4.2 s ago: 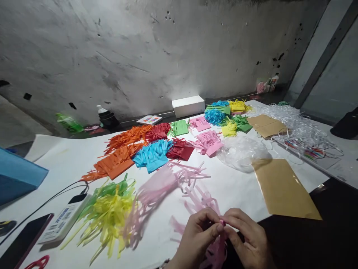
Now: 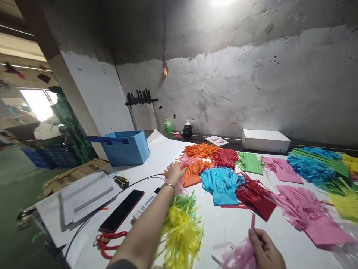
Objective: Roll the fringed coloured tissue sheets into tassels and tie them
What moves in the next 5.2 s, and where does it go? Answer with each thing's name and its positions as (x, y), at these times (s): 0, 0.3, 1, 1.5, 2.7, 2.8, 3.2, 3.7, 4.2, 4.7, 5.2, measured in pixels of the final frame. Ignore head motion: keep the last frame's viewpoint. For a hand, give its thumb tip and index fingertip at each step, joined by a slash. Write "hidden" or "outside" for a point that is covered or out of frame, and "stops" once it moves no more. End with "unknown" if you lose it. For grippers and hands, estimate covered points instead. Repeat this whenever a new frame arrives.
pink fringed tissue sheet: (243, 253) (203, 241) stops
pink fringed tissue sheet: (182, 166) (193, 156) outside outside outside outside outside outside outside outside outside
left hand: (185, 165)/(181, 161) (196, 163)/(195, 162) outside outside outside outside outside outside outside outside outside
right hand: (246, 226)/(244, 236) (218, 218)/(220, 208) outside outside outside outside outside outside outside outside outside

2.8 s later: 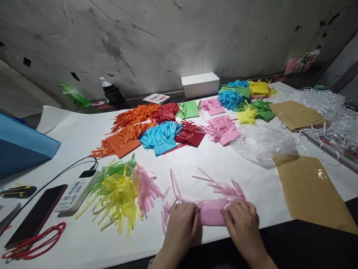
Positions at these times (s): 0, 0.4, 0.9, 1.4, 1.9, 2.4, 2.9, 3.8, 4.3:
pink fringed tissue sheet: (211, 212) (209, 209) (207, 208) (204, 211) (206, 210) (203, 209) (203, 212) (206, 215) (209, 239)
left hand: (195, 209)/(197, 216) (193, 207)/(195, 212) (195, 202)/(195, 211) (200, 217)/(203, 222) (192, 206)/(191, 214) (196, 211)/(195, 206) (198, 213)/(200, 215) (197, 218)/(201, 218) (198, 238)/(201, 245)
right hand: (226, 209)/(226, 219) (220, 200)/(223, 209) (213, 217)/(210, 216) (210, 221)/(209, 222) (219, 202)/(219, 206) (211, 210)/(211, 217) (206, 211)/(205, 217) (217, 217)/(210, 217) (221, 238)/(217, 243)

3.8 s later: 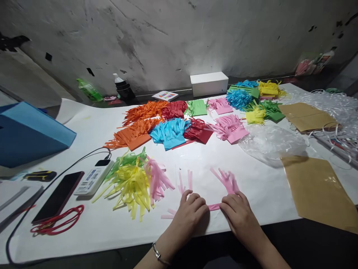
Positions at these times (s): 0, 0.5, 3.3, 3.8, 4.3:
pink fringed tissue sheet: (214, 207) (217, 228) hidden hidden (244, 188)
left hand: (205, 209)/(209, 210) (206, 227)/(209, 234) (257, 135)/(258, 135) (261, 128)/(256, 131) (233, 174)/(229, 176)
right hand: (225, 209)/(218, 209) (229, 228)/(225, 233) unknown

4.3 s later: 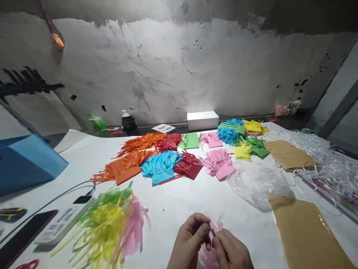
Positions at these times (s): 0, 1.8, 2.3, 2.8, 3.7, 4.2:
pink fringed tissue sheet: (211, 243) (106, 200) stops
stack of red fringed tissue: (189, 166) (188, 162) (196, 199) (190, 221) (191, 219) (191, 218)
left hand: (211, 223)/(210, 224) (194, 172)/(197, 175) (190, 199)/(194, 199) unknown

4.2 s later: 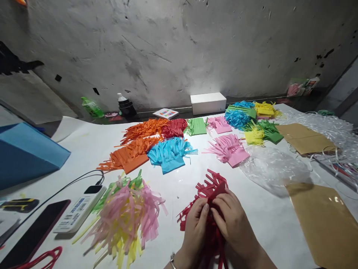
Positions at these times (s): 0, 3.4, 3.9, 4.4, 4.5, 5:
stack of red fringed tissue: (209, 205) (199, 148) (193, 154) (193, 153) (193, 152) (196, 156)
red fringed tissue sheet: hidden hidden hidden (272, 205) (268, 205) (247, 219)
left hand: (208, 204)/(213, 206) (185, 137)/(187, 138) (217, 166)/(224, 165) (207, 148)/(212, 146) (209, 144)/(210, 137) (235, 221)/(245, 221)

